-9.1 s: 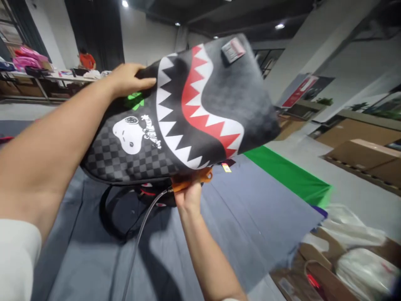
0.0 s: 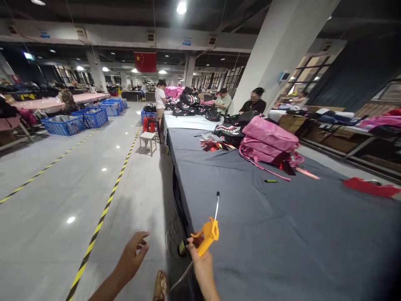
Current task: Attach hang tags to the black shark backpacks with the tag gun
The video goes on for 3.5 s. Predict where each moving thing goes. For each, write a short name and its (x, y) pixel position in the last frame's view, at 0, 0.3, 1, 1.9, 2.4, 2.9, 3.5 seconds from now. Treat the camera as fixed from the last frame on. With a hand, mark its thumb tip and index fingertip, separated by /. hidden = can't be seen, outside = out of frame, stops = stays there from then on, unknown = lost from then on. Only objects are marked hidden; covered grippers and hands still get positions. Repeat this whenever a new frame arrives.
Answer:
orange air gun with hose: (208, 235) (195, 172) (173, 149) (170, 147) (169, 146) hidden hidden
left hand: (148, 243)/(151, 234) (130, 202)/(129, 202) (156, 143)/(158, 145) (173, 146)/(176, 147) (167, 145)/(167, 147) (183, 132)/(185, 133) (187, 134)/(189, 131)
right hand: (190, 239)/(190, 236) (182, 173)/(184, 175) (171, 150)/(172, 151) unknown

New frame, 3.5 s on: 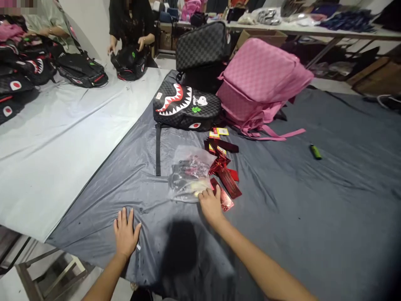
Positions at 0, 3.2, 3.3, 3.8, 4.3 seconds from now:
clear plastic bag of small parts: (190, 173) (179, 218) (187, 208) (185, 198) (185, 198)
green lighter with black tip: (316, 152) (316, 152) (316, 152) (316, 152) (332, 152)
left hand: (143, 224)/(135, 209) (170, 211)/(178, 212) (169, 206)/(176, 205) (295, 244)/(297, 226) (283, 236)/(290, 222)
right hand: (203, 198)/(196, 197) (181, 255)/(185, 231) (192, 254)/(191, 234) (338, 208)/(329, 197) (340, 156)/(334, 152)

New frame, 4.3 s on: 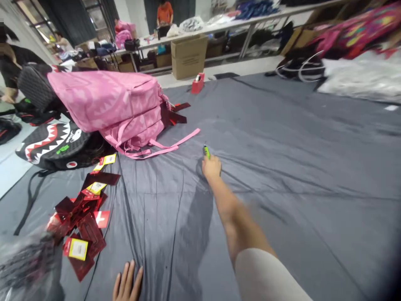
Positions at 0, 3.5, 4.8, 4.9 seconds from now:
right hand: (201, 159)/(200, 155) outside outside outside

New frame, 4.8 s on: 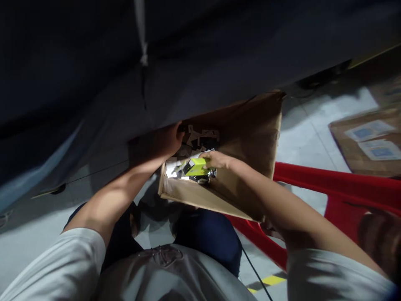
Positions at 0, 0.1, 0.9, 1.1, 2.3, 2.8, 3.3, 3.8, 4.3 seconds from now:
open brown cardboard box: (222, 159) (222, 159) (222, 159) (222, 159) (257, 105) hidden hidden hidden hidden
lime green lighter box: (197, 166) (197, 165) (221, 184) (223, 186) hidden hidden hidden hidden hidden
left hand: (182, 134)/(181, 123) (182, 133)/(181, 122) (199, 165)/(202, 166) (201, 174)/(204, 174) unknown
right hand: (204, 170)/(198, 163) (205, 168)/(199, 161) (225, 176)/(215, 173) (228, 177)/(216, 171) (232, 110)/(218, 117) unknown

